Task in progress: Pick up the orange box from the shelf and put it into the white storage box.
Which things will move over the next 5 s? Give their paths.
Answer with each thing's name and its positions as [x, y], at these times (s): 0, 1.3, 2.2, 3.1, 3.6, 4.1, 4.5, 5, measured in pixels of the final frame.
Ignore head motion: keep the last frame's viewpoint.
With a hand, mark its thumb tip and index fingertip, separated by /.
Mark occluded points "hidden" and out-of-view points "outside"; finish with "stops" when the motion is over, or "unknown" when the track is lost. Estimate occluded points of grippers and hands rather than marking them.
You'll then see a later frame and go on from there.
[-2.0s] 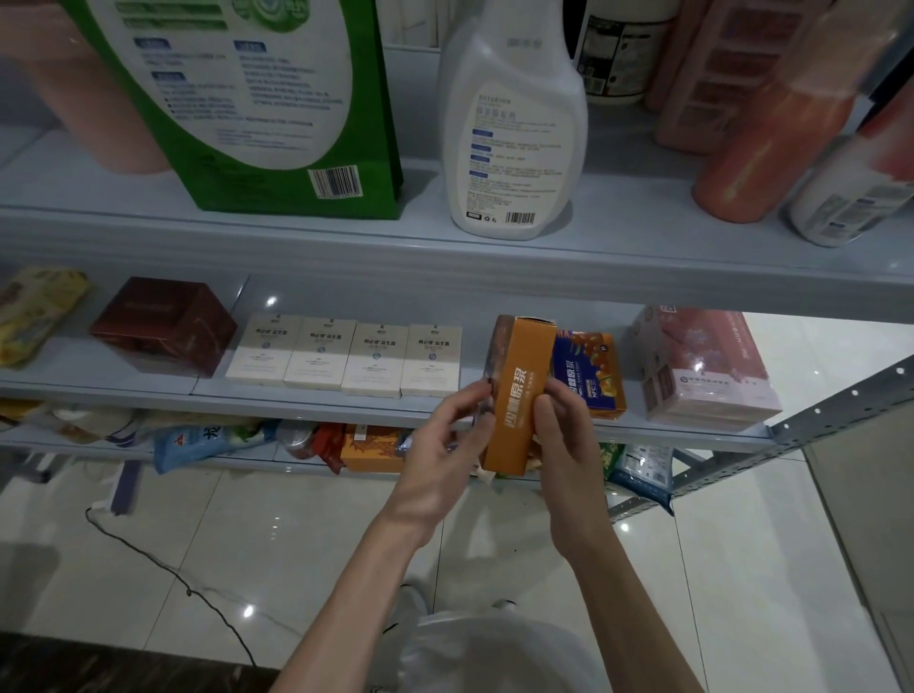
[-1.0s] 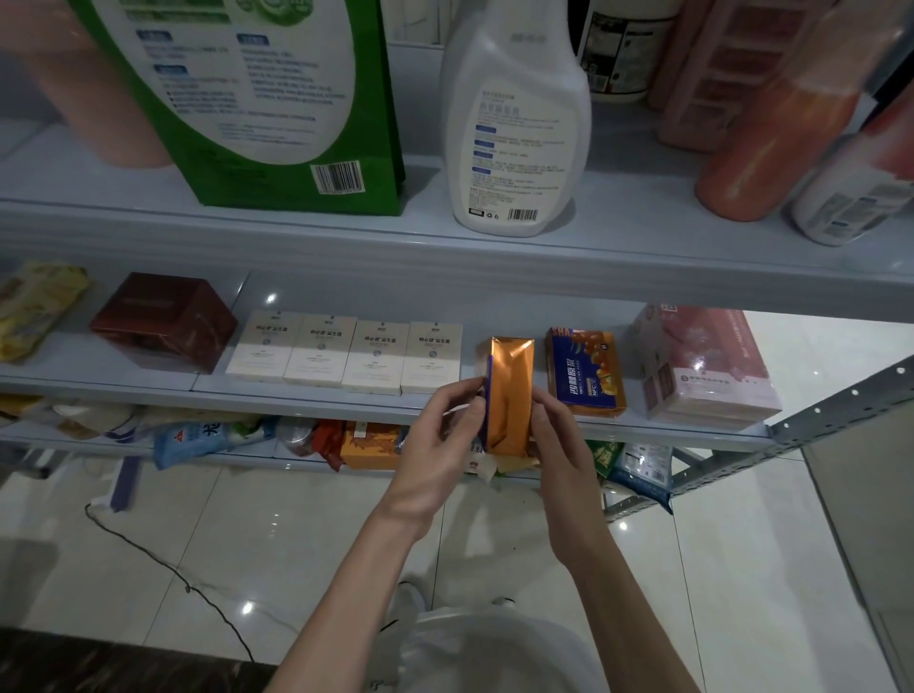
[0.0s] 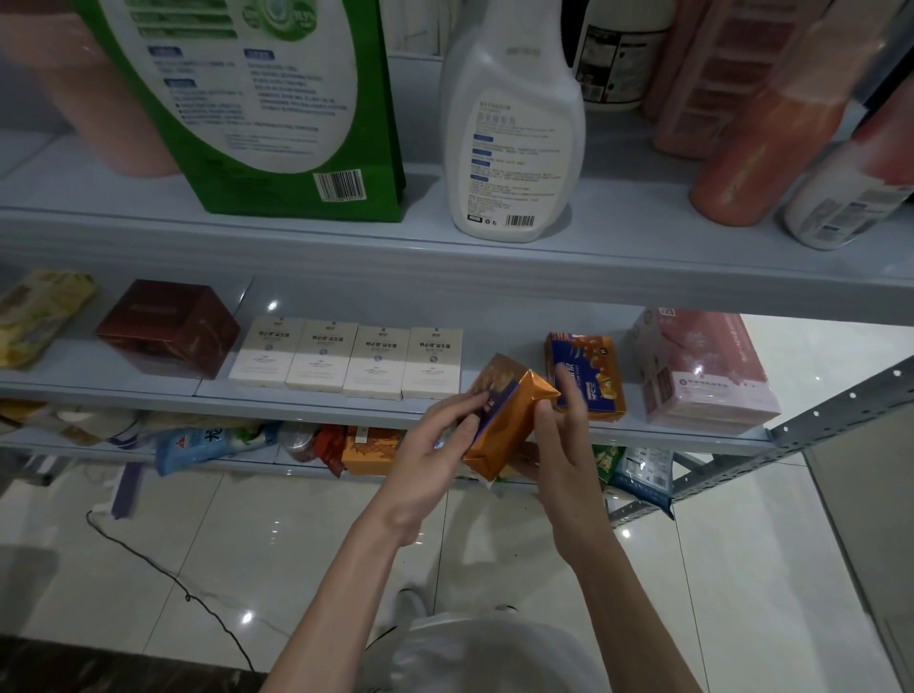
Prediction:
orange and blue box: [506, 416] [529, 408] [303, 472] outside outside outside outside outside
left hand: [477, 417]/[489, 392] [503, 446]/[482, 402] [246, 547]/[202, 520] outside outside outside outside outside
right hand: [541, 408]/[553, 367] [576, 448]/[598, 403] [315, 502]/[311, 457] outside outside outside outside outside

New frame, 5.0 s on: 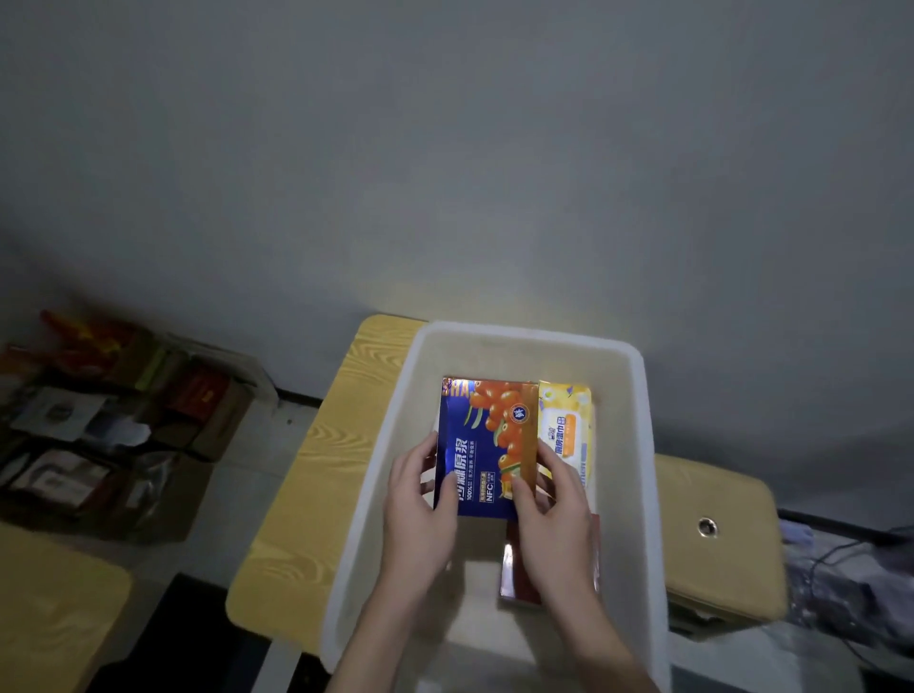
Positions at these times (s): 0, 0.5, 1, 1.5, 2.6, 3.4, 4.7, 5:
orange and blue box: [487, 447] [485, 422] [484, 436] [481, 429] [480, 419] [480, 419] hidden hidden
left hand: [448, 472]/[436, 432] [450, 424]/[441, 397] [450, 443]/[451, 415] [453, 432]/[450, 414] [404, 661]/[415, 635] outside unknown
right hand: [520, 476]/[535, 439] [502, 427]/[517, 409] [503, 449]/[500, 433] [496, 433]/[505, 418] outside/[512, 675] unknown

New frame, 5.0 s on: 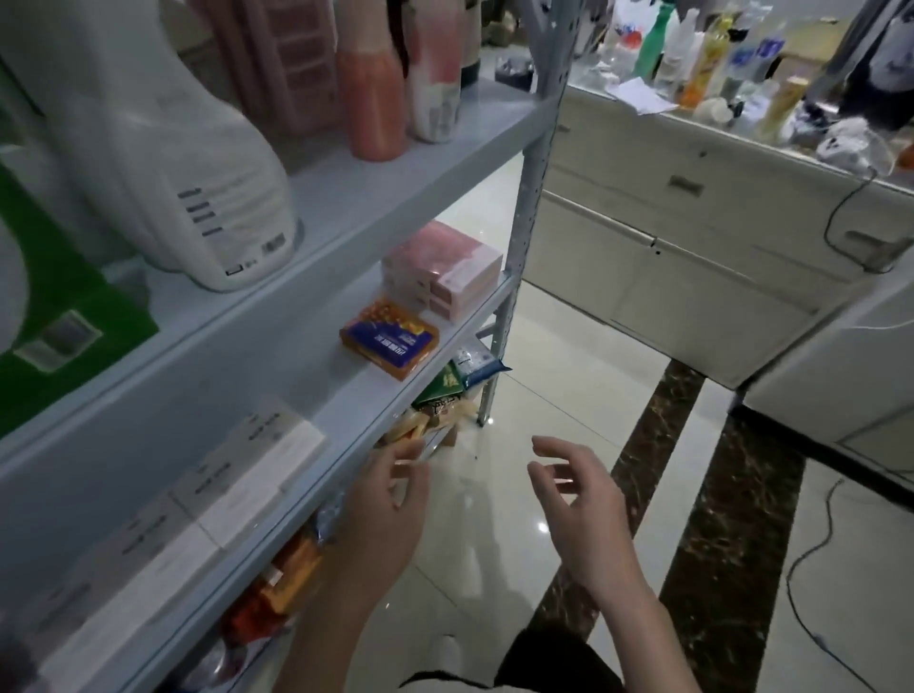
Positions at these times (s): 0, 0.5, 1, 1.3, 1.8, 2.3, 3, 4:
orange and blue box: [390, 337] [390, 337] [390, 337] [390, 337] [390, 336] [400, 335] [455, 332] [427, 354]
left hand: [422, 460]/[430, 448] [478, 343]/[476, 328] [408, 356]/[396, 346] [400, 357]/[388, 355] [395, 349]/[387, 363] [409, 349]/[402, 351] [461, 358]/[446, 355] [431, 379]/[406, 376]
right hand: [531, 467]/[531, 443] [551, 318]/[546, 301] [464, 308]/[455, 294] [444, 322]/[433, 313] [418, 331]/[417, 322] [425, 320]/[417, 313] [492, 317]/[478, 301] [484, 341]/[463, 312]

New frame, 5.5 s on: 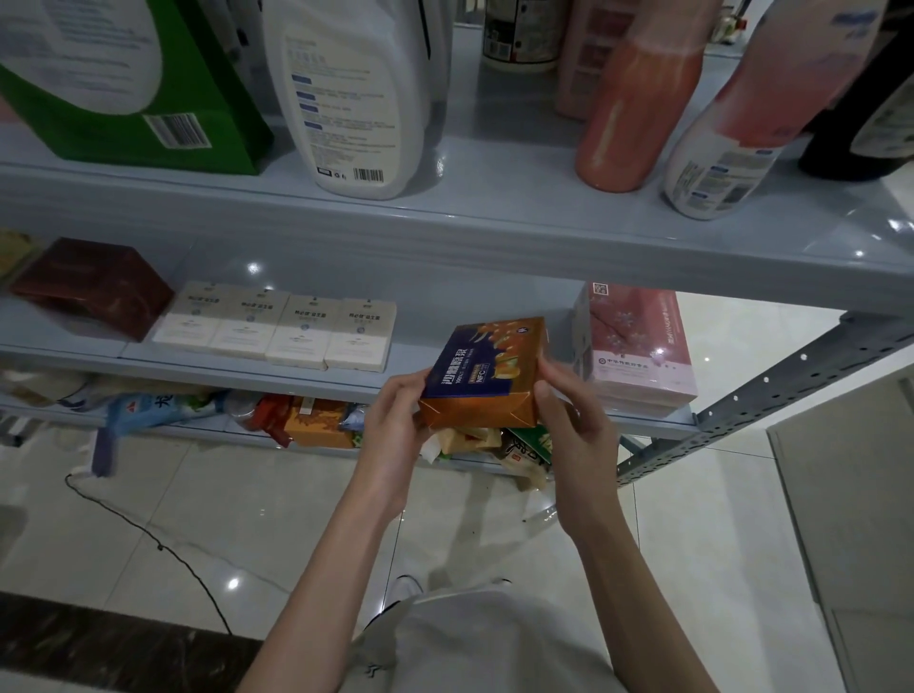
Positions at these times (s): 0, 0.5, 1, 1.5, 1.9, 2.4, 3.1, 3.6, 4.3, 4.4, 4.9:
orange and blue box: [484, 373] [499, 388] [490, 381] [495, 384] [472, 381] [479, 380] [480, 393] [493, 389] [503, 381] [502, 383] [469, 379]
left hand: [422, 379]/[436, 376] [456, 395]/[458, 372] [477, 400]/[470, 366] [487, 418]/[475, 369] [456, 405]/[451, 375] [452, 377]/[464, 350] [457, 391]/[471, 364] [463, 400]/[456, 384] [462, 402]/[447, 372] [459, 401]/[445, 373] [432, 391]/[419, 366]
right hand: [545, 389]/[537, 367] [538, 408]/[544, 369] [497, 401]/[508, 353] [519, 407]/[514, 377] [490, 418]/[496, 378] [504, 404]/[497, 368] [517, 394]/[496, 390] [532, 408]/[542, 376] [535, 407]/[547, 376] [534, 408]/[545, 379] [512, 406]/[524, 371]

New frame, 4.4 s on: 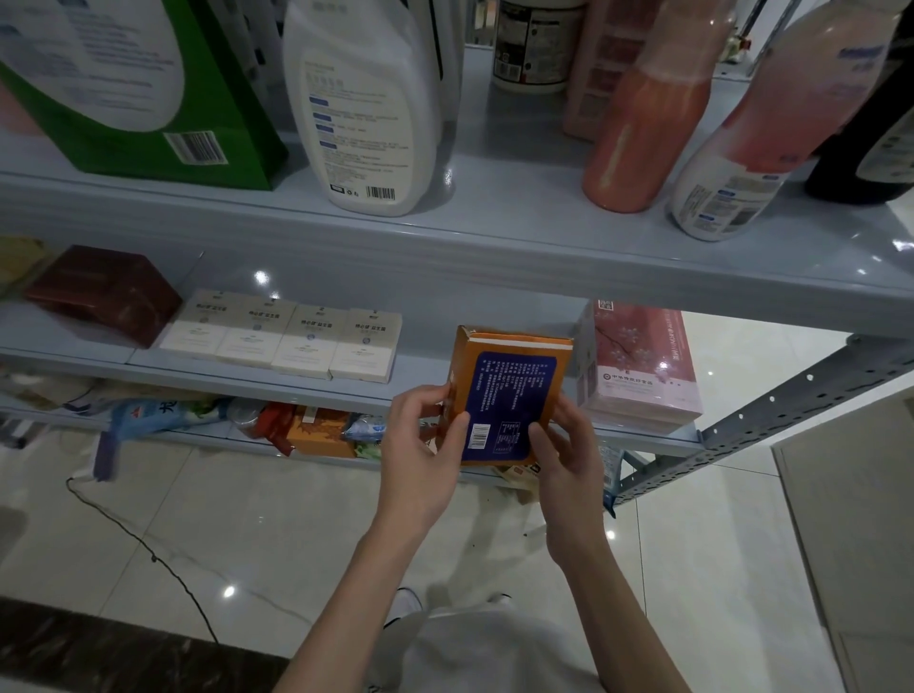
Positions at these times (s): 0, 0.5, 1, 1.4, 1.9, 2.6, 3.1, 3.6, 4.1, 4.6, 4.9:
orange and blue box: [507, 399] [474, 394] [496, 384] [500, 394] [482, 389] [484, 405] [488, 395] [470, 393] [488, 393] [475, 405] [473, 402]
left hand: [465, 416]/[451, 387] [437, 405]/[425, 380] [434, 394]/[441, 373] [436, 394]/[447, 372] [418, 401]/[434, 379] [468, 411]/[463, 372] [484, 426]/[466, 373] [459, 406]/[454, 378] [466, 394]/[469, 363] [441, 388]/[469, 383] [448, 395]/[467, 402]
right hand: [539, 424]/[550, 395] [518, 422]/[530, 387] [559, 416]/[548, 393] [561, 416]/[549, 392] [547, 407]/[536, 385] [507, 409]/[507, 386] [509, 420]/[503, 384] [506, 426]/[495, 396] [517, 408]/[504, 377] [502, 421]/[499, 379] [501, 417]/[491, 412]

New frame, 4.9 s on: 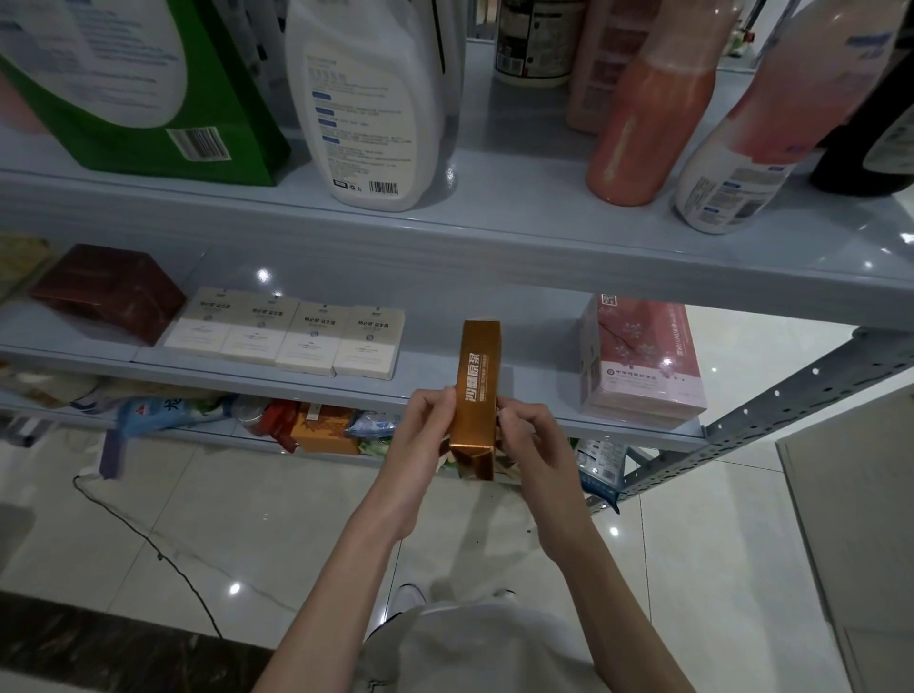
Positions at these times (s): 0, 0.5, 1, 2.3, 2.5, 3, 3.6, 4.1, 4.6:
orange and blue box: [477, 397] [497, 395] [496, 385] [495, 388] [497, 386] [496, 392] [487, 376] [497, 396] [488, 384]
left hand: [452, 390]/[471, 398] [461, 406]/[476, 388] [472, 399]/[481, 365] [473, 387]/[475, 357] [475, 386]/[474, 364] [489, 406]/[481, 359] [458, 394]/[470, 380] [468, 399]/[477, 372] [459, 394]/[472, 368]
right hand: [505, 412]/[495, 407] [519, 404]/[517, 378] [514, 410]/[512, 375] [521, 411]/[518, 366] [524, 410]/[517, 379] [523, 407]/[519, 365] [513, 402]/[508, 366] [527, 406]/[511, 371] [516, 413]/[505, 377]

